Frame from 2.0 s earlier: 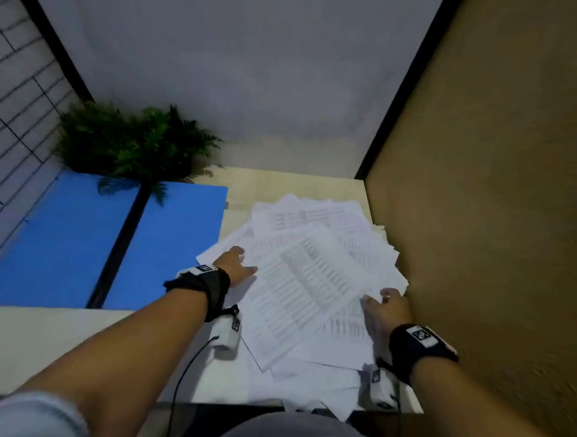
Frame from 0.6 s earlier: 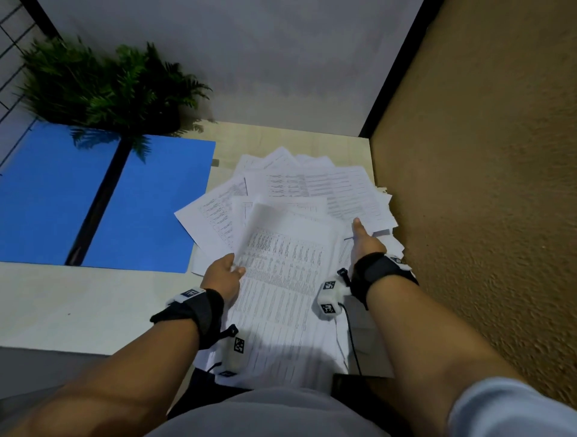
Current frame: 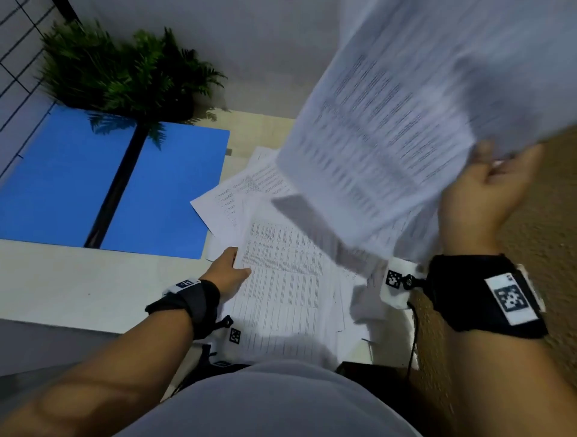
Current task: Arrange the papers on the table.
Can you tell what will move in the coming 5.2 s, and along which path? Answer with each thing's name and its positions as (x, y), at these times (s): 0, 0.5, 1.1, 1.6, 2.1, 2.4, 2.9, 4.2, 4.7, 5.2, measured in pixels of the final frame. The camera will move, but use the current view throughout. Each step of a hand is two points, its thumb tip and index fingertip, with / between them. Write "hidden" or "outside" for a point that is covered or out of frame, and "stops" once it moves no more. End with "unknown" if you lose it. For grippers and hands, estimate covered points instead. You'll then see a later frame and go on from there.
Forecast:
stack of white printed papers: (287, 275) (293, 254) (275, 223) (279, 217) (288, 257) (290, 255) (291, 261) (289, 255) (304, 256) (279, 248)
left hand: (256, 268)/(250, 257) (255, 253)/(237, 247) (230, 203)/(225, 204) (241, 188)/(237, 187) (238, 252)/(229, 248) (257, 251)/(239, 242) (250, 263)/(239, 260) (257, 257)/(251, 250) (273, 258)/(263, 250) (241, 241)/(222, 249)
right hand: (489, 143)/(502, 132) (342, 248)/(337, 234) (338, 221)/(343, 222) (361, 224)/(358, 219) (377, 248)/(377, 247) (349, 241)/(354, 241) (366, 258)/(366, 250) (368, 269)/(366, 269) (314, 262)/(324, 250) (359, 240)/(384, 249)

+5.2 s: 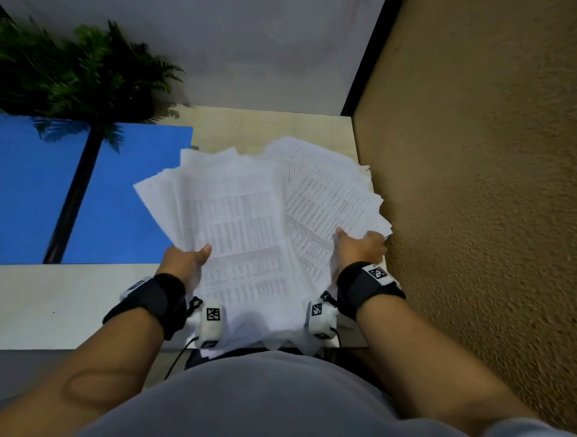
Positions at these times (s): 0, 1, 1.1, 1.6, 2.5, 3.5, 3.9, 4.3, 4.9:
stack of white printed papers: (252, 243) (263, 254) (263, 254) (259, 253) (268, 251) (249, 255) (242, 259) (265, 248) (262, 254)
left hand: (212, 239)/(195, 250) (227, 258)/(218, 255) (227, 260)/(219, 252) (209, 235)/(211, 236) (217, 227)/(211, 234) (215, 256)/(210, 244) (213, 245)/(210, 241) (209, 250)/(210, 245) (211, 233)/(216, 238)
right hand: (332, 227)/(358, 233) (359, 225)/(362, 223) (375, 217)/(375, 208) (346, 211)/(353, 197) (308, 227)/(317, 217) (359, 193)/(362, 190) (396, 150)/(400, 140) (310, 243)/(324, 235) (302, 232)/(307, 225)

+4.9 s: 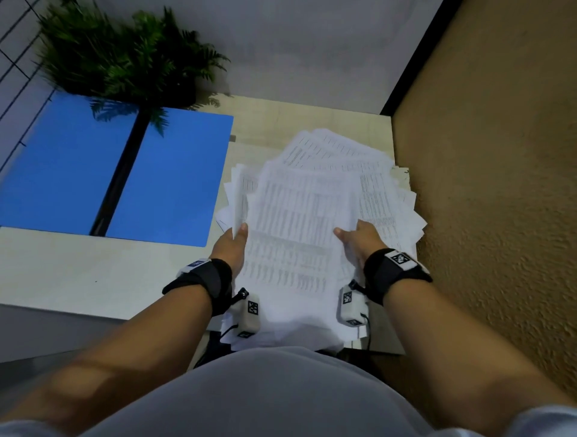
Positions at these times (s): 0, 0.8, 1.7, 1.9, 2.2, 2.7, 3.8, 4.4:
stack of white printed papers: (293, 248) (284, 246) (283, 253) (291, 253) (289, 252) (278, 230) (301, 242) (313, 245)
left hand: (246, 222)/(248, 227) (248, 251)/(241, 238) (252, 260)/(245, 242) (252, 241)/(247, 238) (257, 236)/(249, 235) (241, 235)/(236, 222) (268, 225)/(264, 226) (285, 210)/(274, 194)
right hand: (335, 229)/(340, 224) (381, 228)/(404, 228) (499, 157)/(497, 152) (388, 192)/(390, 182) (341, 237)/(348, 238) (370, 244)/(391, 251) (356, 204)/(352, 222) (348, 246)/(352, 233)

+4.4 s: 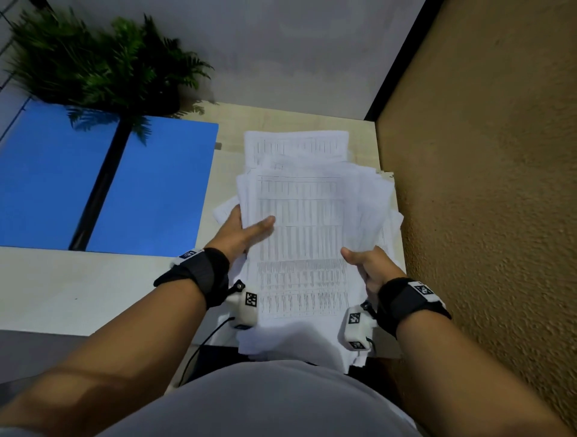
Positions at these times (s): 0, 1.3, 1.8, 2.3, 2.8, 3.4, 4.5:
stack of white printed papers: (302, 252) (256, 248) (290, 255) (282, 247) (302, 261) (323, 259) (300, 240)
left hand: (272, 218)/(261, 202) (214, 254)/(212, 246) (263, 252)/(257, 241) (244, 253)/(244, 234) (251, 254)/(248, 259) (251, 229)/(240, 218) (275, 247)/(266, 237)
right hand: (337, 252)/(340, 239) (365, 245)/(375, 235) (338, 290)/(332, 273) (386, 256)/(385, 251) (358, 259)/(351, 256) (352, 274)/(354, 265) (326, 254)/(332, 232)

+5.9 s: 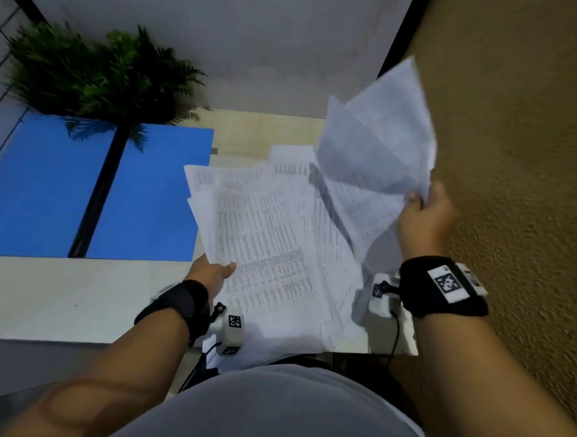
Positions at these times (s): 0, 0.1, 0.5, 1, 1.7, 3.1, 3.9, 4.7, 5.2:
stack of white printed papers: (266, 257) (266, 256) (271, 254) (244, 251) (245, 252) (265, 258) (265, 262) (255, 252) (228, 251)
left hand: (235, 263)/(226, 252) (239, 264)/(231, 251) (233, 234)/(223, 240) (211, 270)/(200, 256) (216, 273)/(212, 253) (226, 270)/(215, 257) (229, 273)/(223, 256) (216, 275)/(211, 261) (196, 277)/(192, 269)
right hand: (418, 193)/(417, 191) (433, 165)/(437, 159) (316, 250)/(318, 247) (317, 237)/(342, 229) (344, 233)/(344, 223) (350, 253)/(384, 249) (450, 171)/(453, 165) (339, 239)/(365, 245) (305, 264)/(342, 250)

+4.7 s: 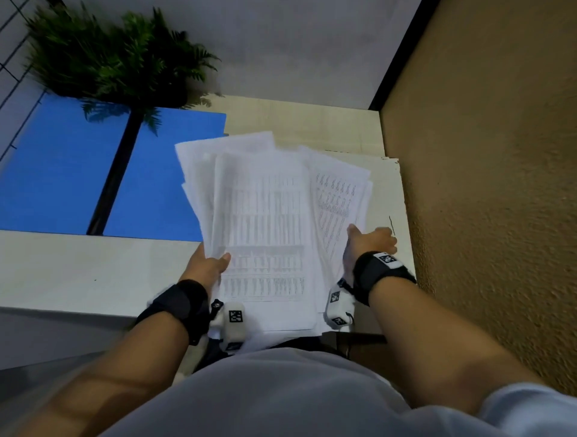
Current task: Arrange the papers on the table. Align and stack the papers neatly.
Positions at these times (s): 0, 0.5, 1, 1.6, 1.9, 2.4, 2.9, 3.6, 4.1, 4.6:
stack of white printed papers: (266, 234) (240, 233) (246, 231) (294, 231) (295, 237) (295, 238) (285, 239) (327, 115) (314, 173) (316, 176)
left hand: (227, 256)/(223, 243) (208, 257)/(204, 250) (211, 256)/(208, 249) (246, 221)/(242, 233) (244, 245)/(241, 240) (244, 234)/(244, 237) (268, 233)/(244, 230) (285, 177)/(267, 158) (275, 185)/(262, 143) (268, 154)/(248, 114)
right hand: (349, 224)/(375, 230) (315, 247)/(351, 235) (396, 205)/(399, 200) (344, 238)/(349, 224) (349, 235)/(350, 229) (343, 243)/(342, 235) (329, 240)/(333, 240) (362, 182)/(372, 160) (352, 183)/(375, 149) (400, 134)/(425, 108)

